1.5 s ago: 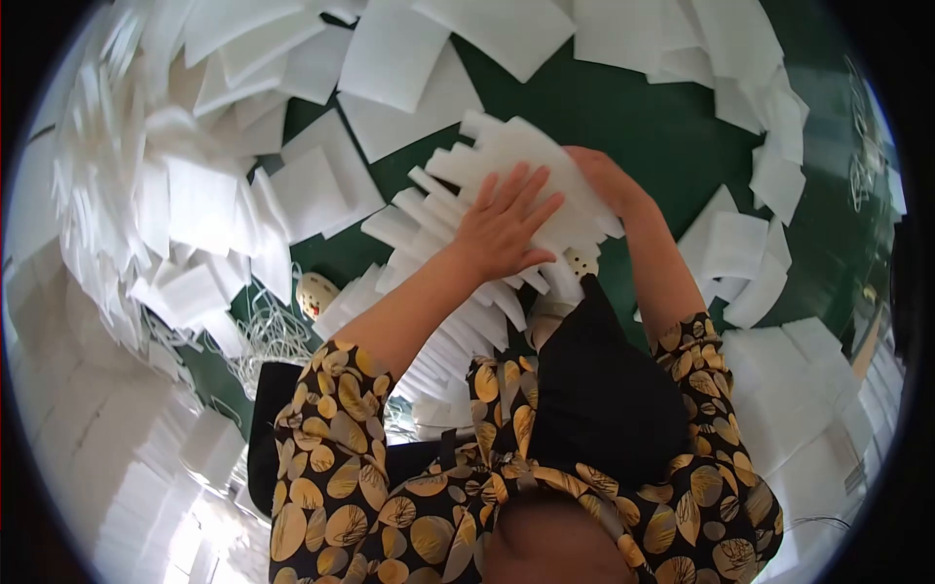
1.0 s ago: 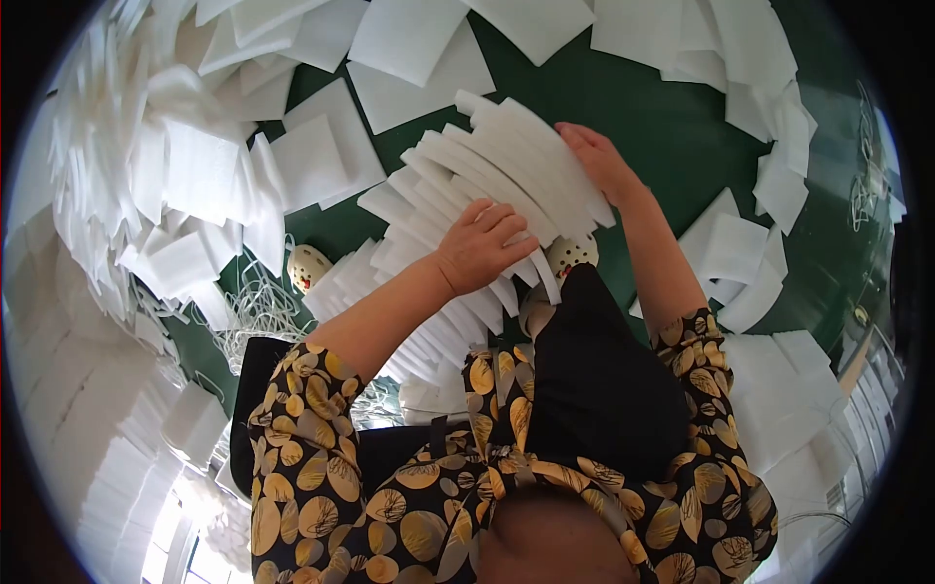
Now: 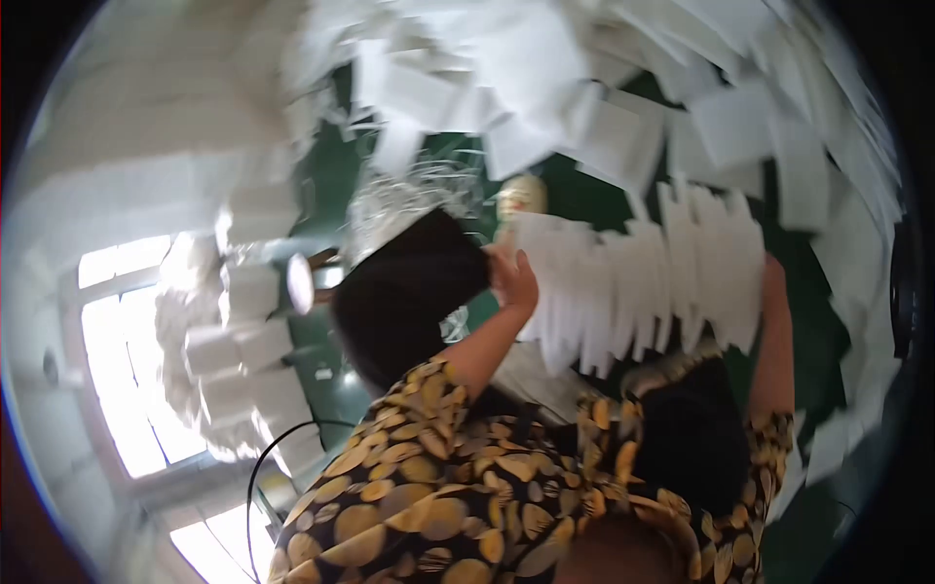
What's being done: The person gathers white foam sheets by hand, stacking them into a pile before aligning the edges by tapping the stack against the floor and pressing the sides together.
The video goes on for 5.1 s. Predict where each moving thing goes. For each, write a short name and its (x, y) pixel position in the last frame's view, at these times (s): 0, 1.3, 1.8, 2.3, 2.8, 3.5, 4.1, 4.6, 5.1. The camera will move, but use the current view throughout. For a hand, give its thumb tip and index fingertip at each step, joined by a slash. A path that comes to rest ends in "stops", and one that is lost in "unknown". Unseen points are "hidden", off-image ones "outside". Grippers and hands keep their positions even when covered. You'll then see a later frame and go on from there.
large stack of white foam sheets: (640, 280) (656, 284) (659, 287) (664, 281) (713, 285) (679, 268) (653, 272) stops
left hand: (521, 253)/(500, 243) (521, 247)/(539, 250) (523, 250)/(536, 251) (609, 287)/(599, 230) (707, 356)/(739, 279) (745, 358)/(780, 304) (590, 255)/(561, 202) (565, 261)/(532, 217) (631, 304)/(624, 246)
right hand: (755, 250)/(748, 241) (777, 290)/(766, 275) (780, 293)/(769, 280) (791, 291)/(771, 271) (786, 283)/(769, 260) (787, 285)/(769, 261) (776, 276)/(759, 260) stops

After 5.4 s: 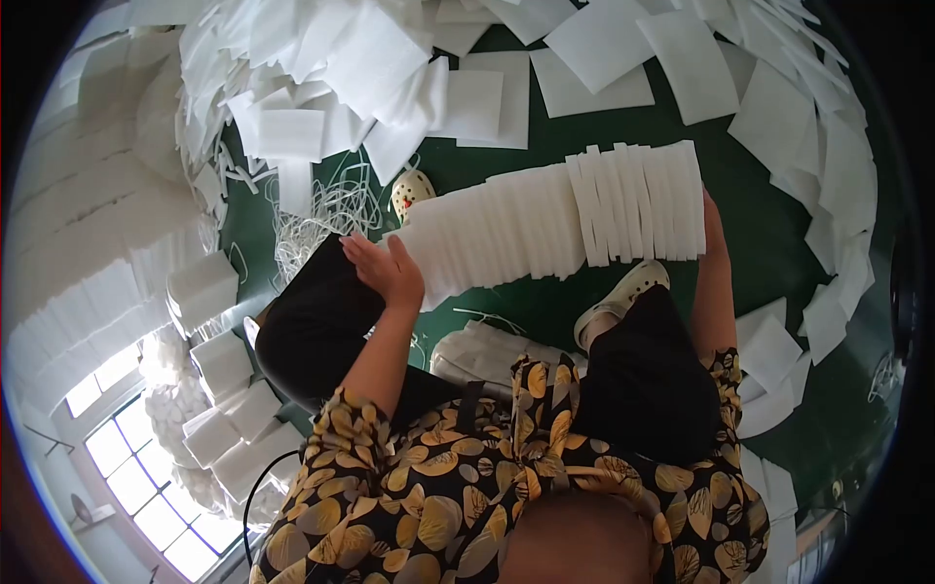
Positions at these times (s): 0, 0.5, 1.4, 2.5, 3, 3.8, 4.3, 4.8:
left hand: (415, 236)/(369, 226) (387, 214)/(431, 219) (453, 236)/(417, 228) (636, 258)/(647, 205) (443, 213)/(396, 206) (387, 207)/(422, 218) (441, 250)/(432, 239) (433, 234)/(385, 223)
right hand: (692, 181)/(672, 176) (687, 189)/(674, 181) (635, 201)/(652, 181) (670, 186)/(647, 180) (675, 182)/(648, 189) (678, 186)/(656, 191) (680, 203)/(660, 200) (674, 189)/(648, 181)

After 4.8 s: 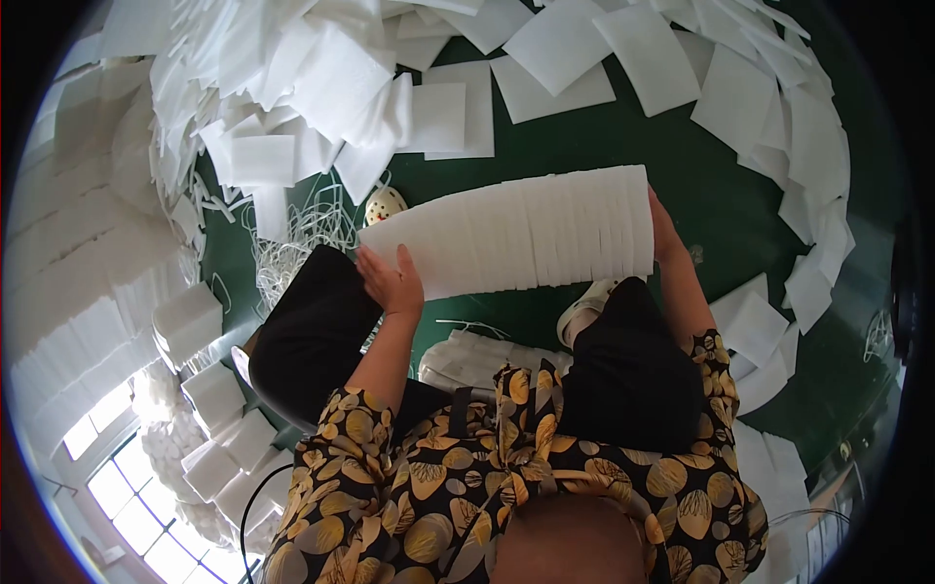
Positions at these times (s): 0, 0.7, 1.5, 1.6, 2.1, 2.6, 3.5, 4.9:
large stack of white foam sheets: (511, 234) (514, 232) (518, 217) (512, 217) (506, 221) (497, 221) (489, 221) (478, 221)
left hand: (408, 249)/(361, 242) (547, 262)/(538, 204) (398, 223)/(411, 233) (421, 231)/(408, 230) (433, 259)/(400, 264) (417, 256)/(396, 266) (482, 226)/(506, 187) (406, 194)/(399, 193)
right hand: (639, 181)/(613, 176) (636, 175)/(606, 170) (637, 199)/(631, 185) (610, 210)/(628, 180) (589, 205)/(602, 179) (604, 179)/(636, 186) (606, 181)/(642, 187) (604, 178)/(644, 186)

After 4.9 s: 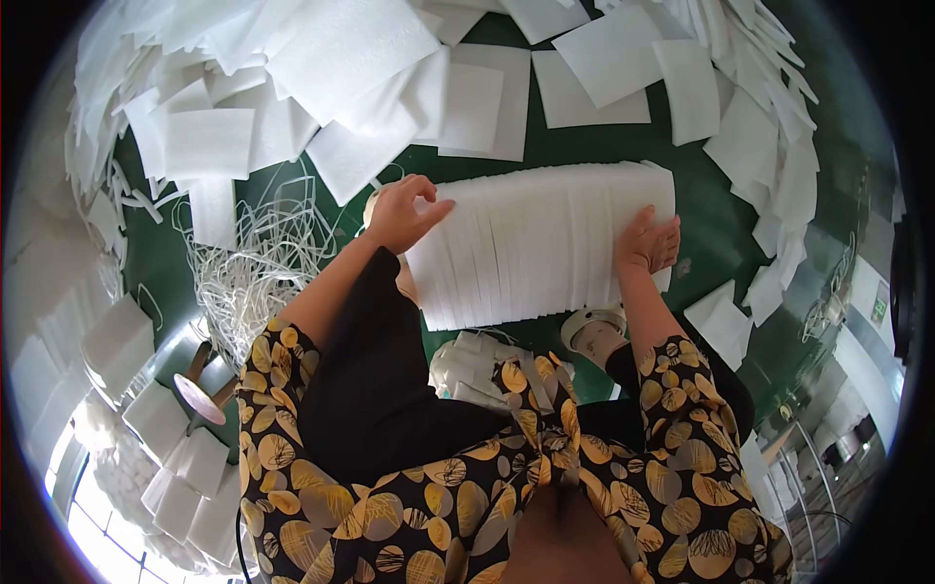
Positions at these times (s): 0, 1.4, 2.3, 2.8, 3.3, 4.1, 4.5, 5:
large stack of white foam sheets: (526, 242) (535, 240) (539, 238) (541, 239) (542, 236) (546, 233) stops
left hand: (444, 206)/(428, 202) (491, 194)/(487, 177) (530, 188)/(511, 185) (537, 184)/(561, 169) (576, 178)/(555, 182) (575, 176)/(592, 169) (615, 169)/(588, 174) (616, 172)/(631, 162)

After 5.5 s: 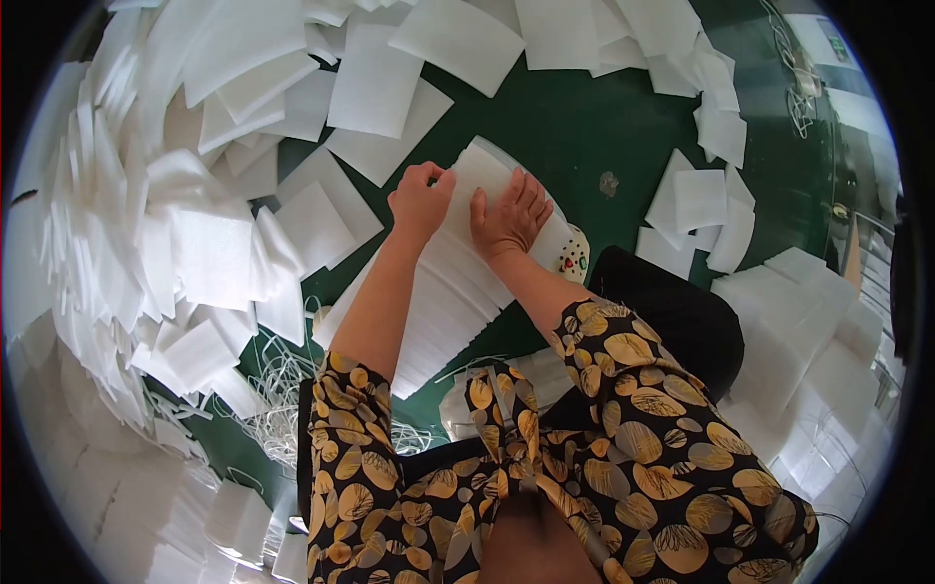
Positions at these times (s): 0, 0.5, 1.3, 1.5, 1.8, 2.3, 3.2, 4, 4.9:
large stack of white foam sheets: (441, 267) (441, 269) (450, 293) (437, 289) (422, 297) (432, 299) (433, 349) stops
thin bunch of white foam sheets: hidden hidden (511, 178) (505, 195) (529, 209) (545, 221) (436, 352) (363, 372) (392, 385)
left hand: (449, 175)/(443, 180) (457, 171)/(446, 169) (468, 214)/(482, 195) (478, 220)/(487, 204) (509, 235)/(505, 219) (516, 246)/(525, 225) (375, 332)/(356, 350) (351, 317)/(357, 321) (352, 436)/(342, 367)
right hand: (479, 197)/(521, 170) (480, 195)/(523, 169) (508, 206)/(529, 174) (513, 218)/(527, 197) (532, 231)/(540, 220) (560, 270)/(601, 227) (528, 401)/(519, 329) (407, 398)/(404, 336) (444, 446)/(471, 310)

